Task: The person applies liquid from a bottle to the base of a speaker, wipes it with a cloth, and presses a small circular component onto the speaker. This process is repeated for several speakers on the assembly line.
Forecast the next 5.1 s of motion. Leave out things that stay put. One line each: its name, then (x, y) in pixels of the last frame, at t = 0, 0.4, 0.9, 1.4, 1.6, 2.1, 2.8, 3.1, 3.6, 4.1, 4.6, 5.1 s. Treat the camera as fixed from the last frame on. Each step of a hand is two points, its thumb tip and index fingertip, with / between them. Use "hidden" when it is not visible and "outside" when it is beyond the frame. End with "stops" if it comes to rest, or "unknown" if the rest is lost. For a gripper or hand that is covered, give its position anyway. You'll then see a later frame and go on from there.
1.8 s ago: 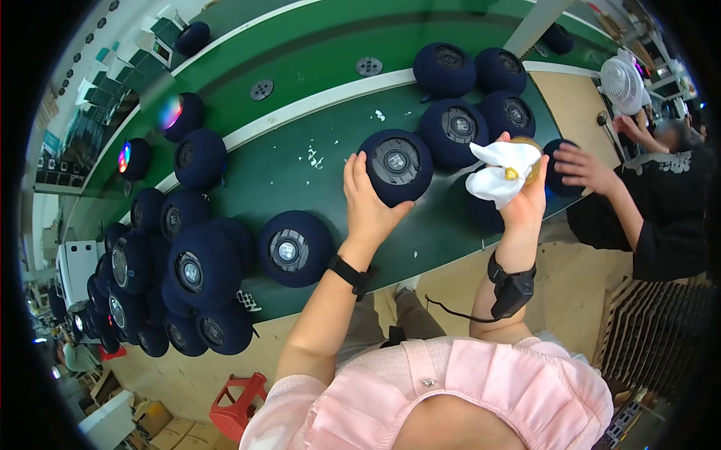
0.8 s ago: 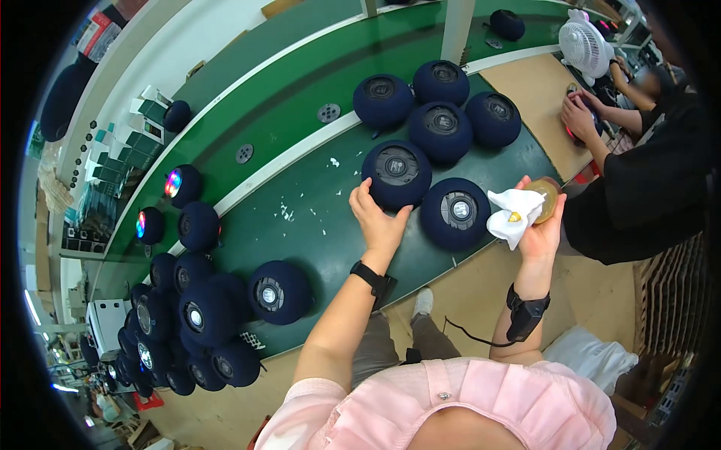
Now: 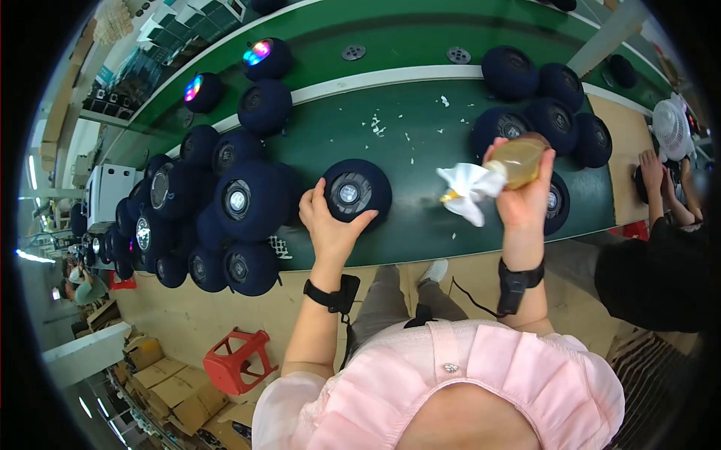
amber squeeze bottle with white cloth around its nozzle: (513, 163) (490, 142) (477, 144) (496, 140) (487, 131) (453, 121) (474, 127) (469, 133) (468, 134) (485, 135) (517, 150) (451, 143)
round navy fabric speaker: (356, 192) (391, 181) (393, 180) (391, 180) (391, 179) (390, 180) (388, 181) (390, 183) (391, 183) (391, 184) (391, 186) (399, 187)
left hand: (370, 215)/(320, 182) (406, 207)/(360, 162) stops
right hand: (552, 152)/(517, 138) (524, 136)/(508, 119) (503, 145)/(499, 118) (533, 132)/(513, 117) (522, 122)/(500, 111) (476, 112)/(471, 95) (507, 119)/(491, 105) (502, 120)/(480, 110) (504, 122)/(482, 110) (523, 128)/(498, 112) (559, 148)/(533, 124) (474, 137)/(469, 117)

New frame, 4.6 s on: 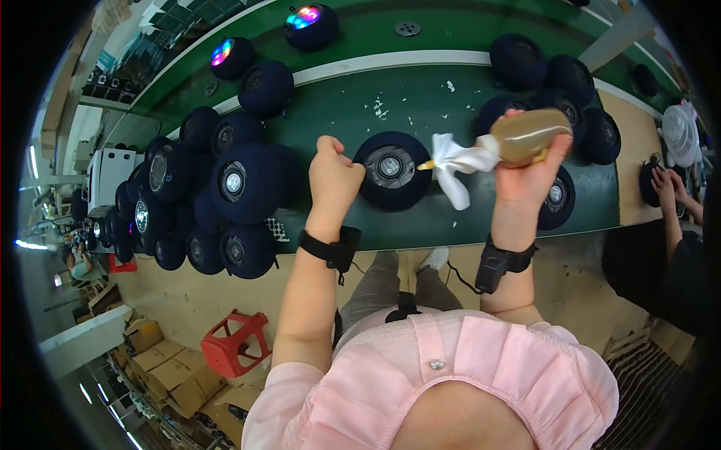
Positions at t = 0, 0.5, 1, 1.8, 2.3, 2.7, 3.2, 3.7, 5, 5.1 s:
amber squeeze bottle with white cloth around its nozzle: (524, 139) (454, 127) (447, 134) (511, 156) (502, 157) (523, 162) (489, 145) (484, 156) (583, 226) (583, 227)
round navy fabric speaker: (392, 171) (400, 172) (401, 171) (401, 171) (405, 161) (406, 162) (409, 156) (409, 155) (457, 160) (459, 161)
left hand: (349, 166)/(338, 149) (359, 169)/(346, 157) (361, 169)/(348, 158) (393, 199)/(370, 166) (391, 194)/(385, 176) (392, 189)/(389, 177) (397, 183)/(391, 176) (398, 183)/(390, 178) (464, 191)/(429, 143) (465, 189)/(429, 148)
right hand: (567, 140)/(541, 113) (479, 122)/(475, 102) (469, 130)/(470, 106) (556, 151)/(527, 129) (540, 149)/(516, 133) (563, 162)/(535, 139) (526, 147)/(508, 123) (514, 163)/(505, 131) (612, 233)/(598, 209) (611, 236)/(599, 211)

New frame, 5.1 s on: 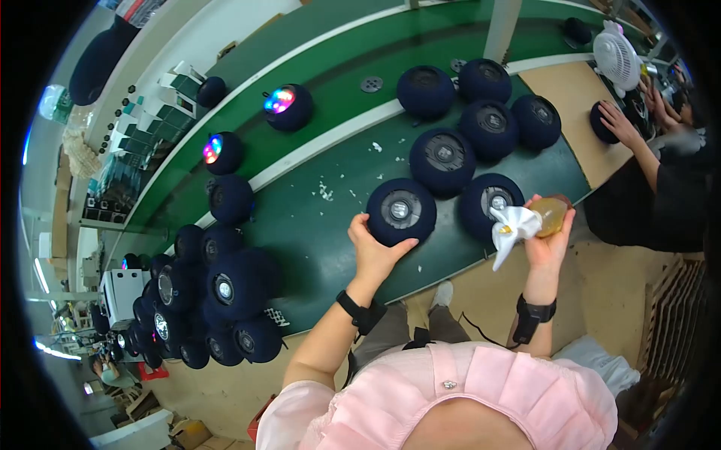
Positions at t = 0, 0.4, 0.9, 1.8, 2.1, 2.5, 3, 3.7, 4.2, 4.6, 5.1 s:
amber squeeze bottle with white cloth around its nozzle: (540, 218) (559, 232) (546, 239) (482, 158) (441, 113) (413, 97) (392, 96) (413, 86) (389, 59) (366, 74) (364, 75)
round navy speaker with colored lights: (288, 107) (297, 108) (334, 100) (376, 159) (381, 159) (383, 160) (387, 161) stops
left hand: (408, 238)/(366, 215) (273, 112)/(288, 130) (327, 105)/(298, 91) (359, 184)/(333, 137) (358, 185)/(333, 138) unknown
right hand: (572, 212)/(550, 196) (590, 224)/(571, 210) (576, 227)/(559, 214) (521, 146)/(492, 132) (459, 95)/(458, 92) (423, 78)/(427, 74) (388, 84)/(414, 71) (425, 64)/(430, 59) (391, 38)/(391, 33) (361, 57)/(365, 52) (360, 58)/(363, 51)

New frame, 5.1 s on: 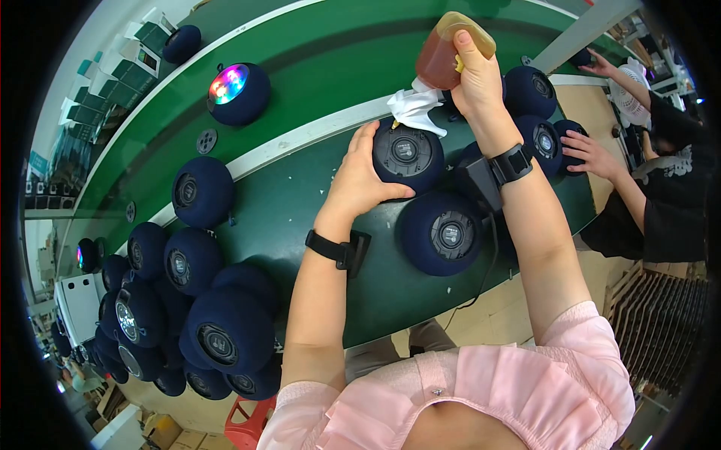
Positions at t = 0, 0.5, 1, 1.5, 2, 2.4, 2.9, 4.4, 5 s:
amber squeeze bottle with white cloth around its nozzle: (452, 54) (472, 49) (569, 68) (557, 135) (518, 114) (503, 111) (510, 108) (490, 121) (491, 130)
round navy speaker with colored lights: (407, 155) (407, 155) (406, 155) (399, 149) (399, 146) stops
left hand: (408, 192)/(376, 123) (406, 192)/(375, 124) (408, 193)/(373, 124) (417, 183)/(359, 130) (418, 179)/(360, 131) (419, 179)/(359, 131) (418, 179)/(360, 131) (420, 171)/(361, 131) (418, 173)/(360, 133)
right hand: (462, 32)/(454, 23) (497, 29)/(473, 19) (613, 74)/(581, 44) (587, 121)/(570, 109) (531, 99)/(534, 88) (509, 95)/(518, 83) (515, 95)/(525, 79) (498, 107)/(508, 95) (495, 123)/(520, 109)

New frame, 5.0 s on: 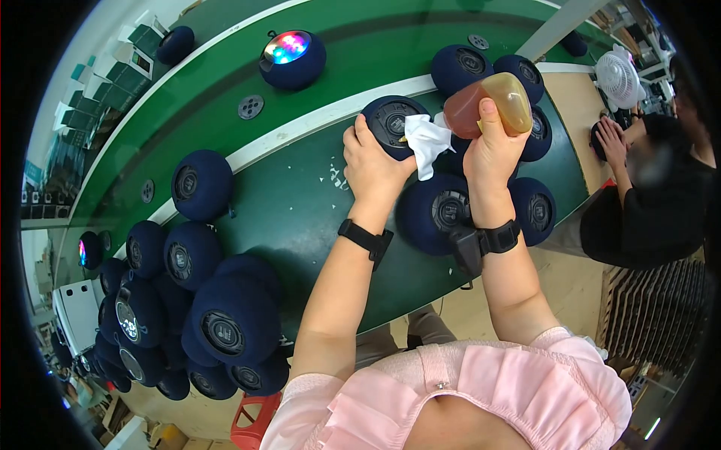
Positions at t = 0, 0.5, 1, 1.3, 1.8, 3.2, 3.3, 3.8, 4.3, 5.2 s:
amber squeeze bottle with white cloth around its nozzle: (483, 108) (501, 118) (580, 161) (604, 213) (608, 237) (577, 237) (594, 256) (543, 266) (562, 239) (563, 234)
round navy fabric speaker: (453, 159) (453, 159) (453, 159) (453, 159) (453, 159) (453, 159) (453, 159) (453, 159) (508, 132) (522, 130)
round navy fabric speaker: (435, 214) (435, 214) (435, 214) (435, 214) (435, 214) (435, 214) (435, 214) (449, 211) (494, 185) (517, 187)
round navy speaker with colored lights: (394, 128) (395, 129) (409, 125) (425, 113) stops
round navy speaker with colored lights: (292, 60) (292, 60) (292, 60) (292, 60) (322, 41) (361, 178) stops
left hand: (416, 155)/(358, 119) (412, 162)/(359, 118) (422, 159)/(370, 120) (381, 98)/(361, 92) (318, 40)/(304, 68) (389, 233)/(371, 209) (420, 265)/(394, 225) (456, 254)/(419, 208) (497, 220)/(466, 177) (442, 220)/(439, 208)
right hand: (486, 100)/(508, 89) (527, 105)/(508, 100) (599, 161)/(577, 133) (620, 210)/(609, 195) (623, 238)/(614, 224) (610, 235)/(581, 206) (618, 252)/(586, 227) (563, 267)/(544, 250) (579, 245)/(564, 225) (587, 243)/(574, 223)

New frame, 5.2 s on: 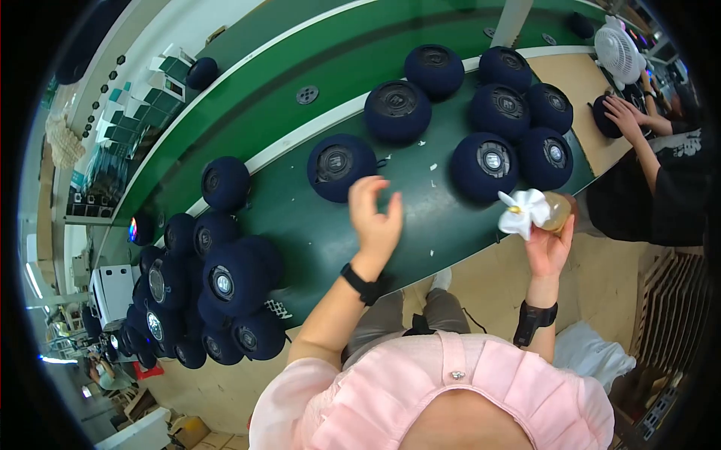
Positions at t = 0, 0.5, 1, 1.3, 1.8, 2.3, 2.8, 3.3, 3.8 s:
amber squeeze bottle with white cloth around its nozzle: (545, 210) (456, 162) (431, 152) (428, 141) (383, 136) (378, 141) (388, 144) (398, 150) (473, 159)
round navy speaker with colored lights: (341, 168) (347, 170) (348, 190) (349, 188) (350, 187) (351, 188) (354, 190) (355, 190) (341, 196)
left hand: (395, 195)/(386, 183) (328, 167)/(318, 147) (316, 185)/(315, 182) (315, 182)/(313, 179) (312, 182)/(304, 185) (315, 181)/(308, 184) (319, 182)/(313, 184) (321, 181)/(312, 182) (324, 177)/(322, 172)
right hand: (573, 217)/(557, 197) (482, 156)/(451, 143) (460, 142)/(432, 133) (453, 131)/(435, 122) (387, 127)/(401, 114) (372, 140)/(406, 113) (386, 144)/(418, 120) (403, 147)/(423, 129) (504, 151)/(477, 138)

